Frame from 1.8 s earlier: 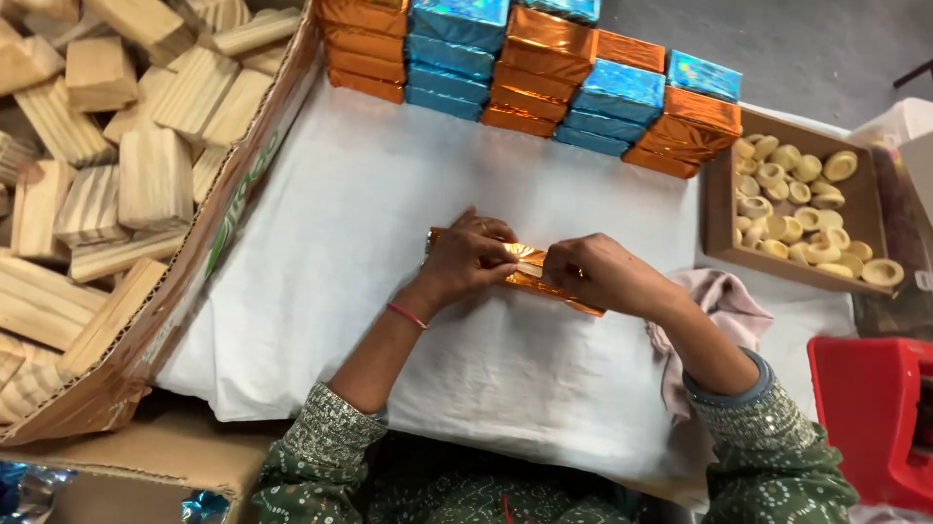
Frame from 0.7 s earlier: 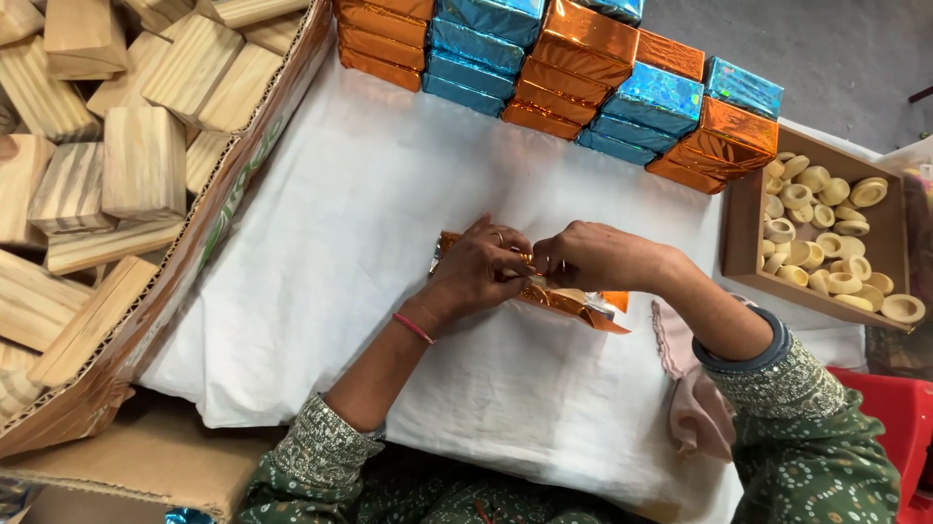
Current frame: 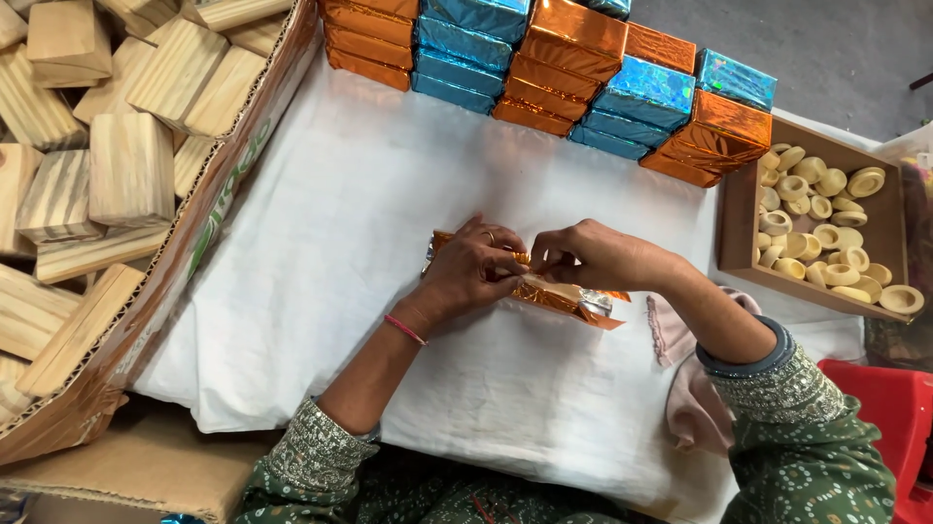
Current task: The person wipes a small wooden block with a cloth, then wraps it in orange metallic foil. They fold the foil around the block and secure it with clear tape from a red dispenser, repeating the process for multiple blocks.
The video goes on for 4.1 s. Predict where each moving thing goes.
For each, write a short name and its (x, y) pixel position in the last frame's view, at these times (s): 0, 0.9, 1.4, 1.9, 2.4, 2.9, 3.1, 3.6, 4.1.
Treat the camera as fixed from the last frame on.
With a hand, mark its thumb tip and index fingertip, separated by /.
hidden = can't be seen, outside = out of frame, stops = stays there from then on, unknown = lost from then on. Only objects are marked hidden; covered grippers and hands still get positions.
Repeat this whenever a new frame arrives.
right hand: (546, 278)/(539, 269) (549, 297)/(563, 287) (553, 287)/(549, 276) (548, 282)/(555, 276) (587, 255)/(601, 249) (558, 319)/(560, 280) (567, 318)/(576, 272) (551, 333)/(556, 298) (583, 319)/(592, 300)

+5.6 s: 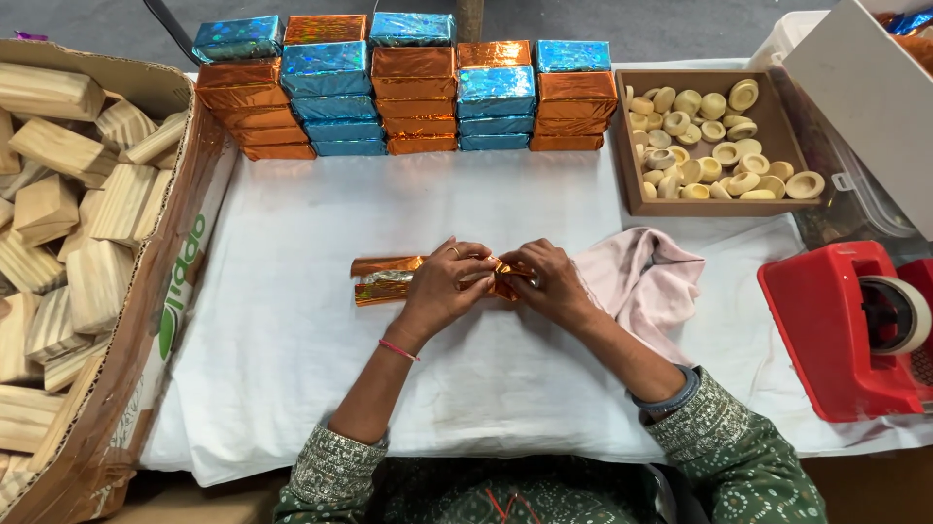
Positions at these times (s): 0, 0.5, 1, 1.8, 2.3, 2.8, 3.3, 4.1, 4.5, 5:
right hand: (507, 279)/(505, 260) (506, 290)/(502, 273) (516, 303)/(517, 280) (527, 270)/(532, 251) (505, 285)/(508, 274) (528, 274)/(532, 264) (527, 261)/(526, 260) (514, 266)/(510, 263) (519, 267)/(511, 258) (510, 280)/(517, 264)

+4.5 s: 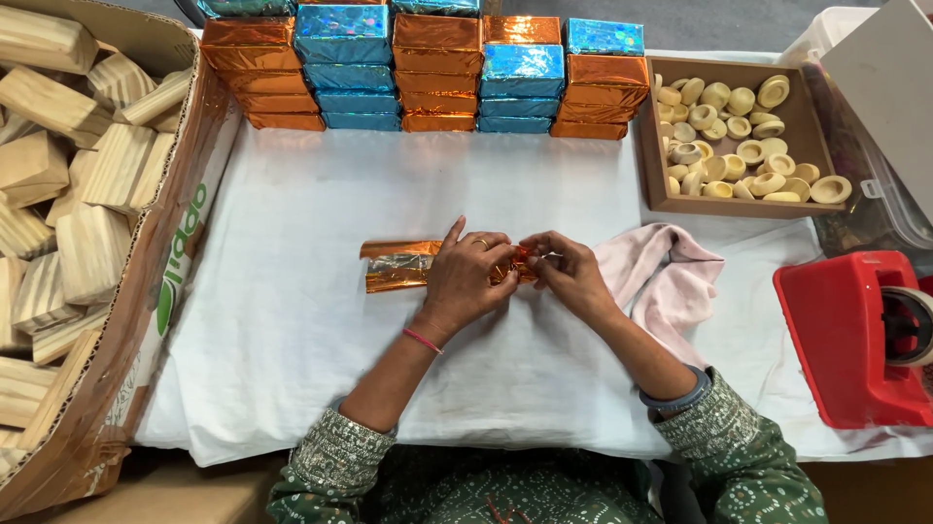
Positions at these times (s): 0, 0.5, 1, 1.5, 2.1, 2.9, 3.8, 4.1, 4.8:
left hand: (516, 275)/(514, 255) (515, 273)/(511, 255) (514, 274)/(512, 255) (519, 276)/(508, 237) (521, 282)/(510, 251) (527, 289)/(516, 257) (504, 271)/(503, 247) (506, 270)/(498, 269) (519, 270)/(497, 260)
right hand: (533, 259)/(525, 249) (524, 271)/(531, 255) (528, 263)/(528, 237) (527, 262)/(529, 236) (536, 264)/(528, 259) (528, 256)/(520, 249) (527, 268)/(522, 230) (518, 266)/(526, 227) (527, 270)/(529, 228)

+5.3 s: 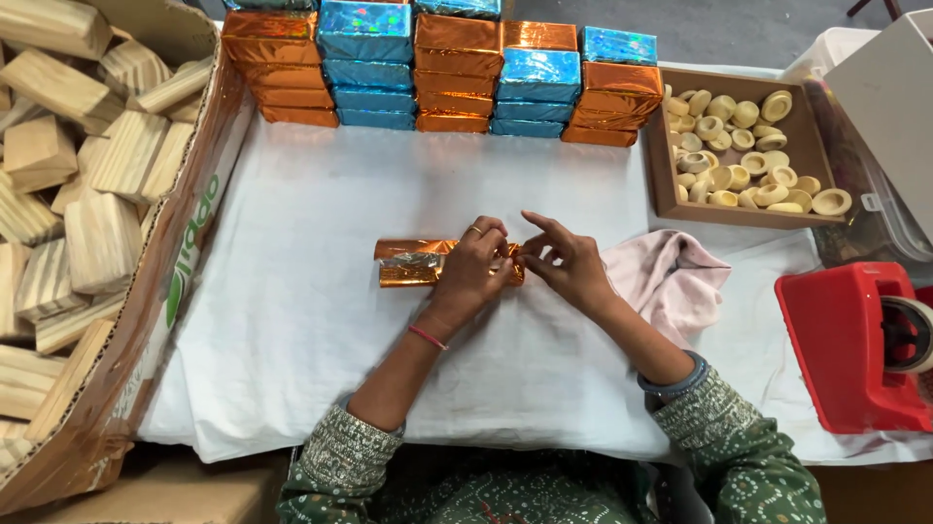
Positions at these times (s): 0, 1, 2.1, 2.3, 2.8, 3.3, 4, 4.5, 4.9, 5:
left hand: (512, 262)/(501, 252) (522, 272)/(505, 246) (514, 266)/(504, 263) (513, 266)/(503, 258) (512, 267)/(502, 260) (503, 254)/(503, 245) (521, 282)/(510, 251) (522, 278)/(521, 246) (517, 280)/(515, 257) (517, 280)/(515, 256)
right hand: (524, 257)/(525, 209) (512, 254)/(504, 247) (526, 256)/(519, 253) (523, 264)/(513, 258) (531, 255)/(518, 247) (523, 250)/(524, 251) (529, 267)/(526, 243) (535, 279)/(530, 270) (535, 266)/(531, 254) (525, 266)/(528, 248)

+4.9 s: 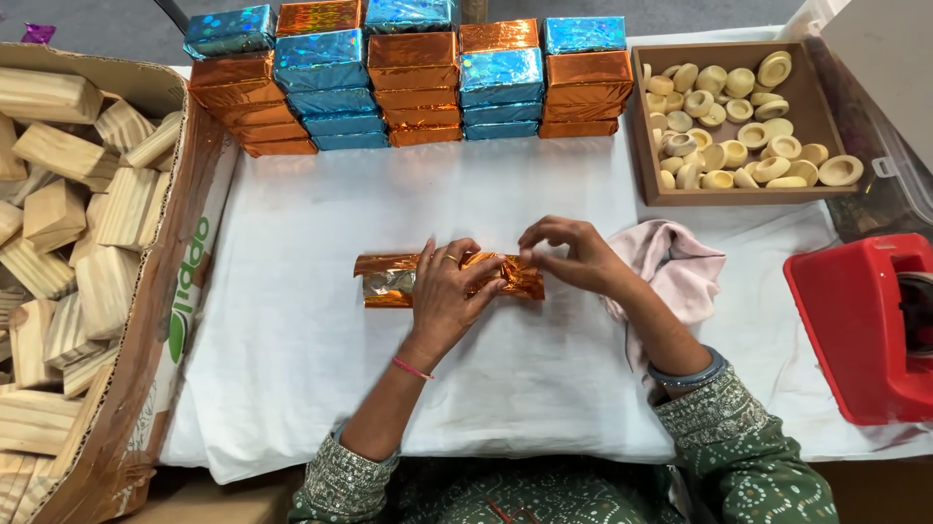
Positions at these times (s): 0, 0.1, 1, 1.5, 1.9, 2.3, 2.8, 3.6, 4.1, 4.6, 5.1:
right hand: (522, 268)/(519, 256) (514, 268)/(517, 249) (515, 281)/(517, 270) (520, 280)/(513, 247) (515, 281)/(512, 267) (516, 276)/(510, 258) (519, 272)/(528, 266) (523, 260)/(525, 257) (520, 279)/(525, 271) (515, 275)/(533, 269) (517, 263)/(525, 257)

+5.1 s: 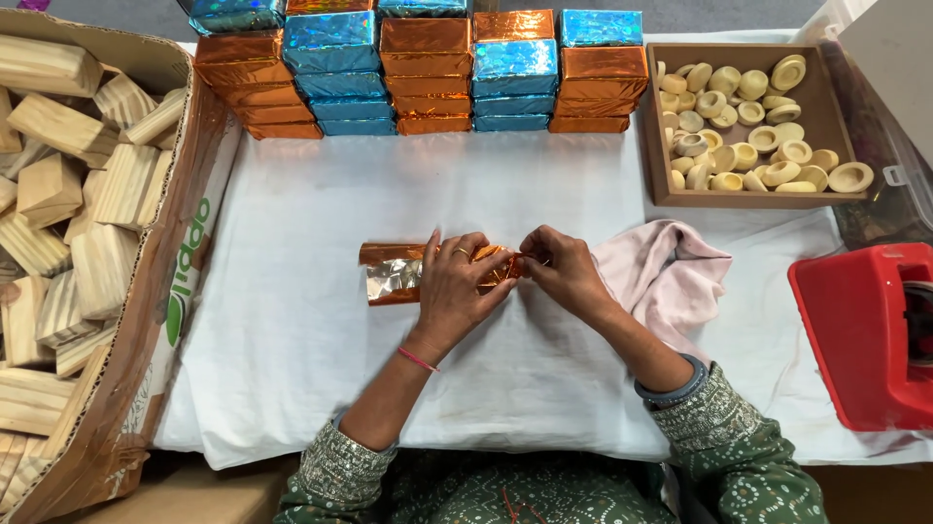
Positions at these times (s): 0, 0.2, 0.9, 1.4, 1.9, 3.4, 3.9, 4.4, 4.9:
left hand: (514, 283)/(508, 253) (514, 283)/(510, 251) (519, 291)/(501, 232) (504, 277)/(503, 265) (503, 275)/(504, 266) (498, 271)/(498, 262) (498, 273)/(499, 267) (483, 262)/(484, 251) (492, 275)/(490, 261)
right hand: (519, 259)/(527, 253) (517, 257)/(523, 246) (515, 261)/(517, 242) (513, 265)/(517, 245) (527, 260)/(518, 239) (523, 280)/(518, 275) (520, 259)/(518, 254) (509, 275)/(506, 264) (507, 274)/(504, 263)

